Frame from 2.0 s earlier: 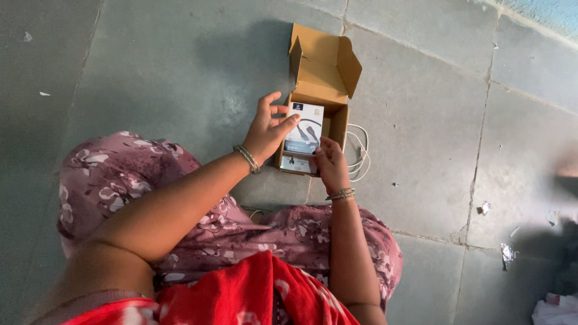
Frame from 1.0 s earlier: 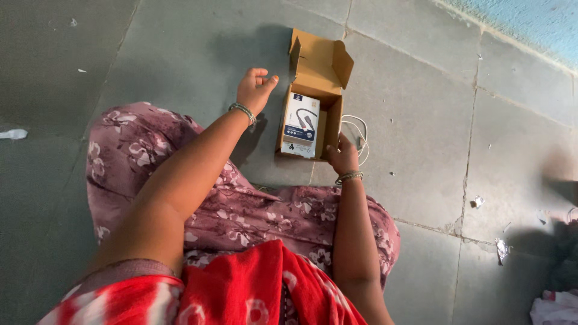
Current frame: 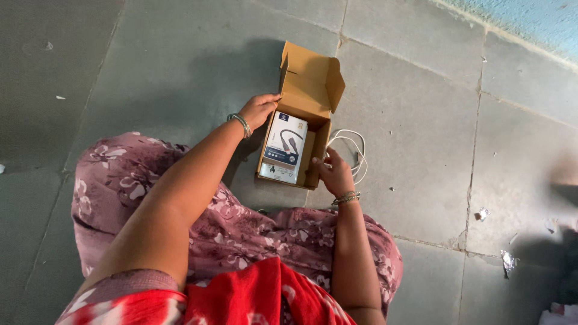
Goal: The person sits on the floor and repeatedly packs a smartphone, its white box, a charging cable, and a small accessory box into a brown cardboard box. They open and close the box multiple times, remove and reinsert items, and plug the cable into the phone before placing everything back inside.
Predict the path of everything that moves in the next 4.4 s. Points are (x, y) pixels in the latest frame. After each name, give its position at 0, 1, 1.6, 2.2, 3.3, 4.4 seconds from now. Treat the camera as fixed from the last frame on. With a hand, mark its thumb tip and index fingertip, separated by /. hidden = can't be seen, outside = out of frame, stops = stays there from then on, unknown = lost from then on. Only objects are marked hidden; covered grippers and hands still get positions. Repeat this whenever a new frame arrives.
brown cardboard box: (300, 122) (299, 149) (290, 151) (291, 144) (293, 140) (292, 137)
right hand: (316, 161)/(326, 148) (328, 168)/(337, 148) (310, 182)/(331, 151) (321, 172)/(330, 141) (327, 160)/(335, 137) (300, 167)/(303, 146)

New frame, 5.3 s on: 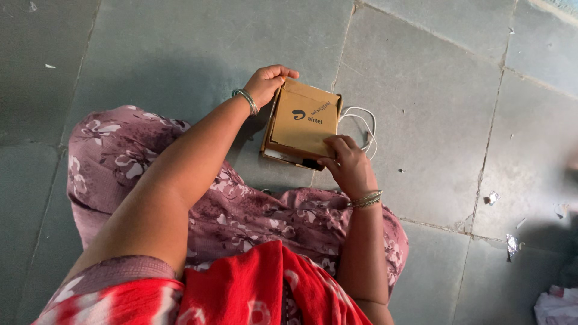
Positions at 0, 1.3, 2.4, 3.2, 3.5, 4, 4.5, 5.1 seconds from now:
brown cardboard box: (302, 125) (303, 124) (302, 123) (313, 125) (312, 120) (314, 120) (317, 122) (320, 127)
left hand: (284, 78)/(297, 79) (285, 77)/(297, 77) (285, 78)/(297, 77) (280, 133)/(260, 69) (278, 154)/(275, 86) (276, 153)/(282, 90) (282, 152)/(286, 93) (297, 143)/(292, 88)
right hand: (318, 159)/(328, 140) (327, 148)/(326, 138) (316, 159)/(316, 151) (337, 162)/(360, 123) (334, 173)/(351, 131) (337, 164)/(343, 133) (341, 160)/(341, 146) (353, 150)/(352, 145)

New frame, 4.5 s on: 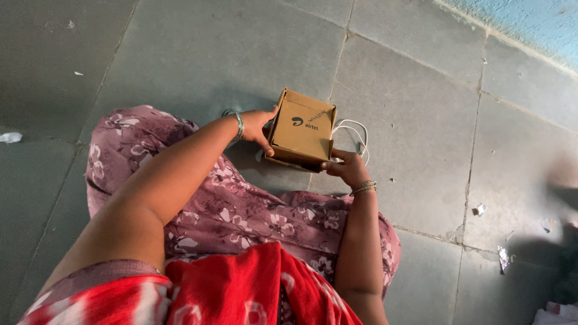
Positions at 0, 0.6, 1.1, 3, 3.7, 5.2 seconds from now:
brown cardboard box: (302, 129) (304, 132) (312, 114) (306, 144) (311, 119) (302, 109)
small white and blue accessory box: hidden hidden (294, 135) (294, 135) (296, 129) (310, 121)
left hand: (269, 156)/(274, 103) (281, 145)/(278, 98) (273, 70)/(279, 67) (289, 83)/(291, 84) (291, 117)/(282, 105) (292, 104)/(280, 94)
right hand: (323, 164)/(324, 152) (334, 154)/(335, 151) (354, 137)/(345, 130) outside (325, 148)/(341, 133) (321, 139)/(327, 140)

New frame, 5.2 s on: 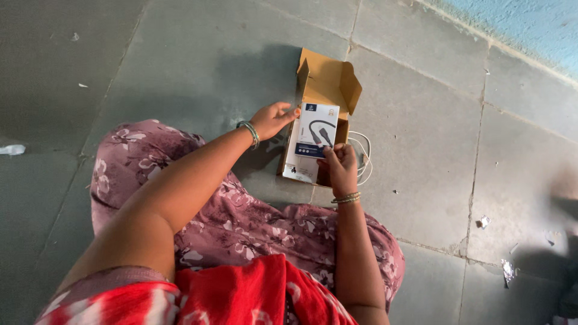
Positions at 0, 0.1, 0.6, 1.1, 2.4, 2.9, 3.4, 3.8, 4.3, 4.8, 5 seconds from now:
small white and blue accessory box: (317, 130) (316, 128) (262, 95) (257, 117) (252, 117) (252, 117) (252, 117) (252, 117) (252, 117) hidden hidden
flat white phone box: (301, 163) (301, 163) (301, 163) (294, 144) (324, 132) (301, 123) (293, 101) (232, 53) (252, 114) stops
smartphone: hidden hidden hidden hidden hidden hidden (293, 170) (296, 151) (351, 134) (341, 138) (340, 140)
left hand: (299, 115)/(287, 106) (301, 113)/(294, 107) (262, 79)/(249, 68) (260, 92)/(244, 99) (303, 110)/(306, 121) (297, 103)/(323, 114) (292, 124)/(324, 105) (226, 27)/(240, 28) (247, 88)/(226, 78) (269, 96)/(273, 97) (287, 111)/(291, 113)
right hand: (327, 148)/(333, 149) (327, 148)/(332, 149) (307, 153)/(323, 143) (304, 151)/(309, 150) (344, 149)/(336, 138) (329, 148)/(297, 143) (321, 151)/(290, 148) (311, 159)/(301, 156) (359, 141)/(348, 141) (353, 145)/(339, 145) (354, 148)/(338, 147)

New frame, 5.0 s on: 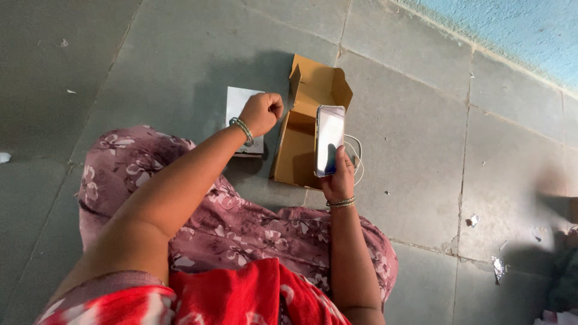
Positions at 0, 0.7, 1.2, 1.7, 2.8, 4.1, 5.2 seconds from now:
smartphone: (330, 141) (290, 128) (282, 117) (279, 118) (273, 110) (275, 113) (305, 148)
white charging cable: (355, 158) (342, 161) (344, 156) (345, 154) (329, 158) (342, 155) (352, 168)
left hand: (276, 113)/(280, 115) (260, 93)/(303, 113) (254, 85)/(297, 99) (254, 85)/(296, 108) (243, 84)/(290, 98) (249, 89)/(292, 103) (312, 131)/(311, 123)
right hand: (343, 149)/(328, 147) (350, 154)/(351, 154) (336, 167)/(339, 167) (339, 160)/(344, 159) (280, 160)/(275, 162) (349, 152)/(351, 151) (293, 167)/(294, 147)

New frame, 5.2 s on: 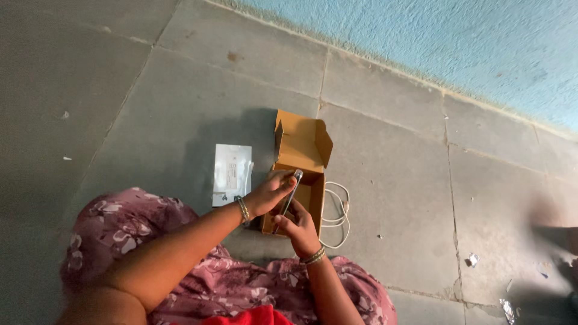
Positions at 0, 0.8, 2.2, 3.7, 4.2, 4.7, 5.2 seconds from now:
flat white phone box: (232, 174) (238, 170) (246, 143) (275, 178) (265, 166) (268, 166) (272, 169)
smartphone: (289, 199) (317, 194) (269, 212) hidden hidden hidden hidden
left hand: (293, 183)/(293, 175) (242, 172)/(224, 142) (229, 138)/(253, 132) (250, 160)/(289, 167) (235, 151)/(276, 154) (240, 152)/(280, 155) (247, 156)/(285, 160)
right hand: (279, 217)/(279, 198) (315, 206)/(307, 188) (267, 237)/(276, 204) (284, 215)/(300, 191) (279, 211)/(281, 203) (282, 209)/(284, 202) (281, 210)/(289, 203)

